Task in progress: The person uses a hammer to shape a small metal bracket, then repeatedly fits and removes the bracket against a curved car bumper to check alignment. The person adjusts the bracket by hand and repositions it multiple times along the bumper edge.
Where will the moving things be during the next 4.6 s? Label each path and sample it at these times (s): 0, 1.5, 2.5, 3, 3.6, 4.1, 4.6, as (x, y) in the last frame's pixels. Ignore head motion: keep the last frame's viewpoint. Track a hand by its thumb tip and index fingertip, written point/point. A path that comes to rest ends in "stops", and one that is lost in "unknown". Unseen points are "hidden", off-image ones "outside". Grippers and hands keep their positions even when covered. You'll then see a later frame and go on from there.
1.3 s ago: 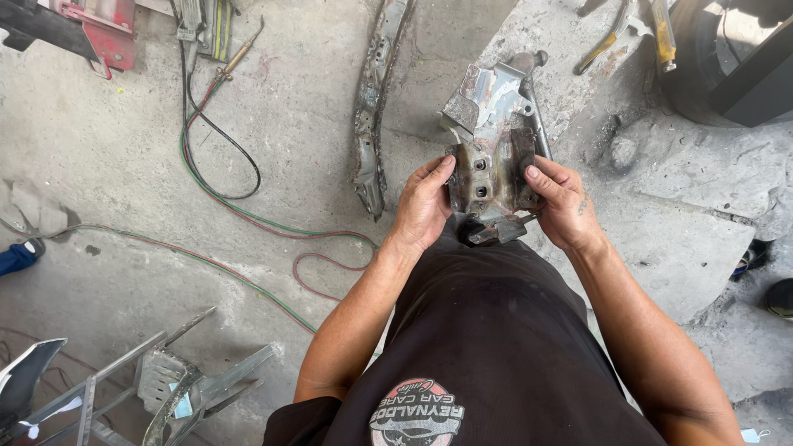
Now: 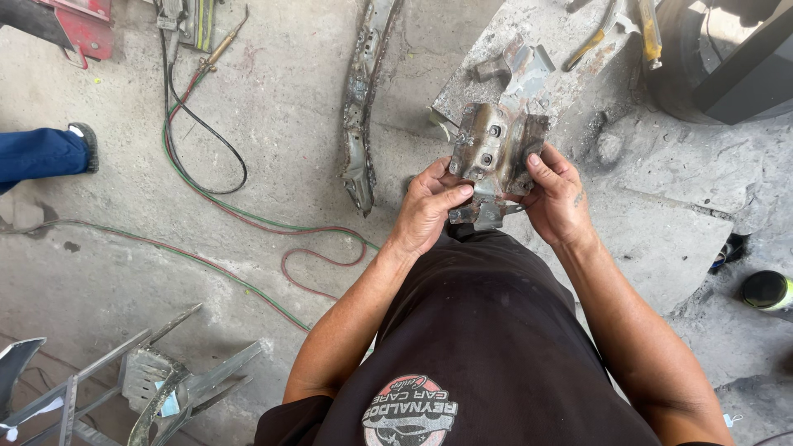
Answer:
small rusty metal bracket: (498, 149) (496, 170) (404, 123) (422, 98) (427, 104) (433, 113) (438, 116)
ball-peen hammer: (501, 89) (501, 89) (497, 27) (460, 10) (438, 33) (435, 45) (420, 71)
left hand: (468, 188)/(471, 160) (506, 207)/(508, 171) (398, 98)/(403, 106) (435, 74)/(432, 78) (428, 82)/(435, 96) (430, 95)/(426, 100) (433, 95)/(431, 101)
right hand: (533, 154)/(516, 139) (506, 183)/(488, 183) (517, 149)/(523, 142) (509, 106)/(523, 92) (487, 128)/(488, 123) (486, 127)/(496, 123) (475, 122)/(489, 109)

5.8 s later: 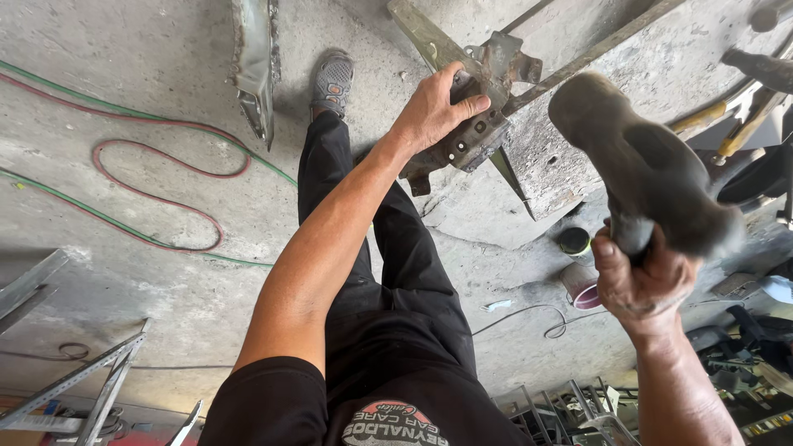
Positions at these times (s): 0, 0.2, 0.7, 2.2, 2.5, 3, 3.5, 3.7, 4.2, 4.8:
ball-peen hammer: (634, 198) (634, 217) (589, 190) (586, 198) (583, 194) (576, 180) (651, 234) (570, 165) (595, 216) (612, 227)
left hand: (494, 103)/(462, 65) (491, 110)/(463, 79) (482, 100)/(454, 67) (485, 114)/(460, 83) (491, 109)/(459, 69) (495, 107)/(477, 73) (489, 106)/(471, 78) (493, 104)/(469, 58) stops
right hand: (603, 238)/(626, 224) (592, 248)/(613, 231) (573, 222)/(598, 214) (572, 230)/(590, 225) (571, 222)/(587, 216) (567, 210)/(584, 205) (583, 234)/(591, 226) (561, 195)/(579, 206) (566, 225)/(566, 224) (574, 225)/(586, 216)

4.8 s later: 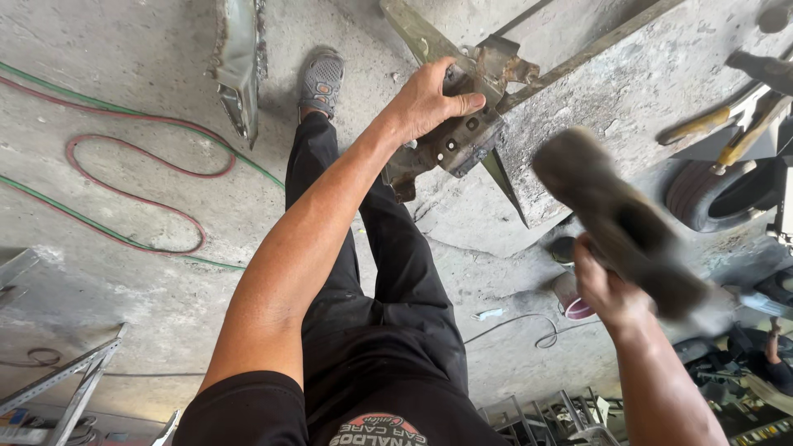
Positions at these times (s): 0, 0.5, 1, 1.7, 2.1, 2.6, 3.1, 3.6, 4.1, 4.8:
small rusty metal bracket: (467, 118) (468, 120) (468, 118) (469, 119) (466, 116) (465, 120) (465, 121) (467, 120) (479, 139) (537, 74)
ball-peen hammer: (619, 242) (584, 194) (595, 206) (595, 234) (600, 223) (592, 211) (599, 211) (534, 190) (569, 246) (537, 248)
left hand: (494, 102)/(465, 55) (489, 108)/(454, 60) (484, 111)/(451, 70) (490, 108)/(459, 63) (486, 103)/(450, 54) (487, 108)/(461, 66) (487, 111)/(456, 62) (502, 97)/(455, 38) (474, 108)/(468, 91) (598, 62)/(559, 2)
right hand: (578, 238)/(591, 229) (564, 216)/(585, 226) (577, 235)/(605, 223) (561, 216)/(582, 219) (576, 252)/(595, 220) (566, 240)/(568, 227) (570, 227)/(590, 215) (526, 212)/(546, 222) (563, 240)/(547, 250) (522, 253)/(521, 271)

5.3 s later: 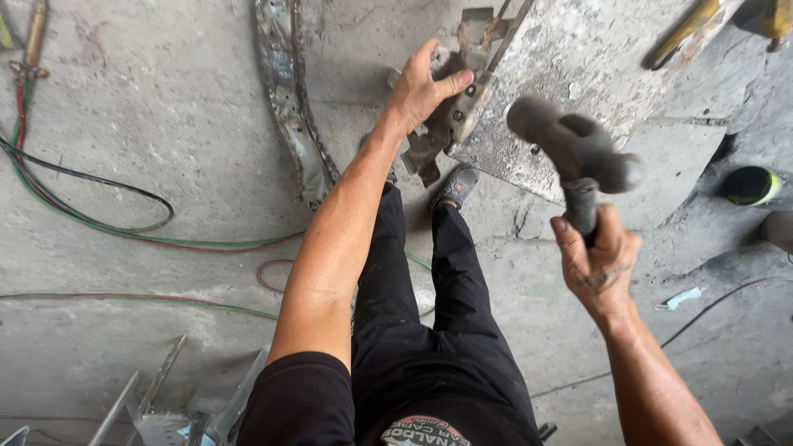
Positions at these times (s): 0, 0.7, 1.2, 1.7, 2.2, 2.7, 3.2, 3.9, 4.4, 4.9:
ball-peen hammer: (580, 196) (544, 206) (526, 186) (535, 162) (531, 173) (536, 173) (534, 174) (521, 183) (559, 156) (578, 150)
left hand: (483, 73)/(448, 34) (484, 76)/(458, 35) (484, 77)/(464, 38) (482, 76)/(458, 42) (486, 71)/(450, 25) (485, 63)/(440, 14) (481, 66)/(451, 27) (482, 62)/(441, 17) (479, 66)/(456, 36) (479, 67)/(457, 38)
right hand: (557, 220)/(580, 230) (534, 212)/(547, 213) (523, 212)/(546, 216) (528, 186)/(552, 194) (528, 197)/(552, 195) (533, 200)/(552, 199) (533, 207)/(554, 207) (520, 209)/(542, 213) (547, 188)/(563, 192) (557, 176)/(577, 174)

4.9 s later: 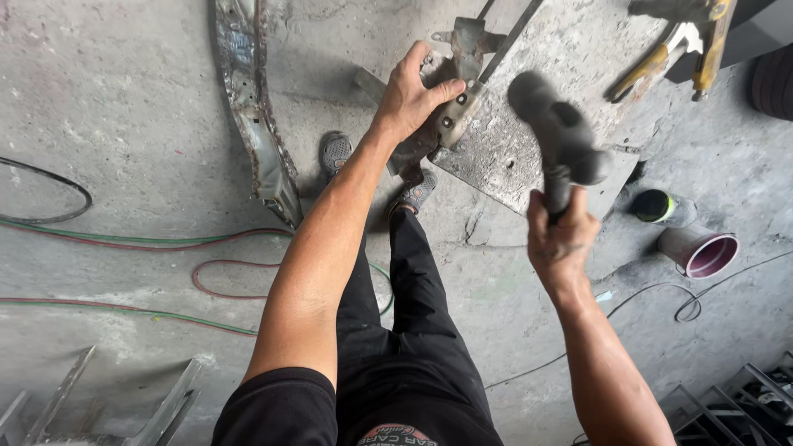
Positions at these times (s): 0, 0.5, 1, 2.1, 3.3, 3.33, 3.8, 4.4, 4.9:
ball-peen hammer: (556, 167) (530, 167) (528, 164) (570, 177) (512, 186) (515, 190) (501, 190) (510, 203) (554, 161)
left hand: (474, 81)/(451, 49) (478, 86)/(452, 58) (468, 97)/(445, 60) (469, 98)/(444, 61) (482, 99)/(448, 53) (478, 99)/(448, 57) (469, 94)/(449, 63) (478, 101)/(452, 58) (482, 101)/(463, 63)
right hand: (537, 190)/(554, 189) (520, 187)/(536, 190) (517, 188)/(531, 201) (547, 201)/(562, 198) (510, 211)/(529, 214) (510, 214)/(530, 213) (504, 211)/(521, 215) (506, 214)/(523, 221) (536, 169)/(546, 185)

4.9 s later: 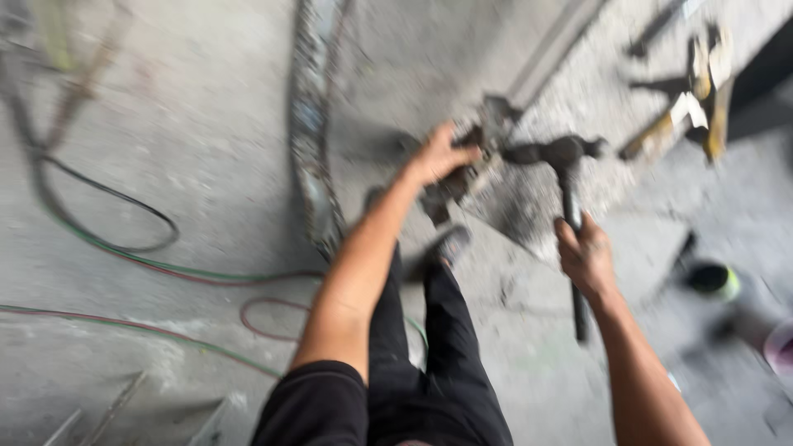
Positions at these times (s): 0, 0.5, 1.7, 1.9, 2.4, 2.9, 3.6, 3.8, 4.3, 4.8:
small rusty metal bracket: (472, 161) (350, 256) (244, 226) (304, 175) outside outside (173, 49) (170, 48) (231, 37) (283, 31)
left hand: (498, 152)/(484, 125) (311, 234)/(322, 218) (216, 227)/(226, 204) (277, 173)/(291, 161) (164, 93)/(169, 41) outside outside outside (220, 21)/(229, 28) (284, 21)/(288, 25)
right hand: (551, 213)/(562, 228) (556, 272)/(572, 250) (413, 267)/(416, 231) (345, 202)/(353, 158) outside outside (171, 63)/(174, 62) (160, 68)/(171, 63) (221, 52)/(220, 43) (291, 97)/(306, 103)

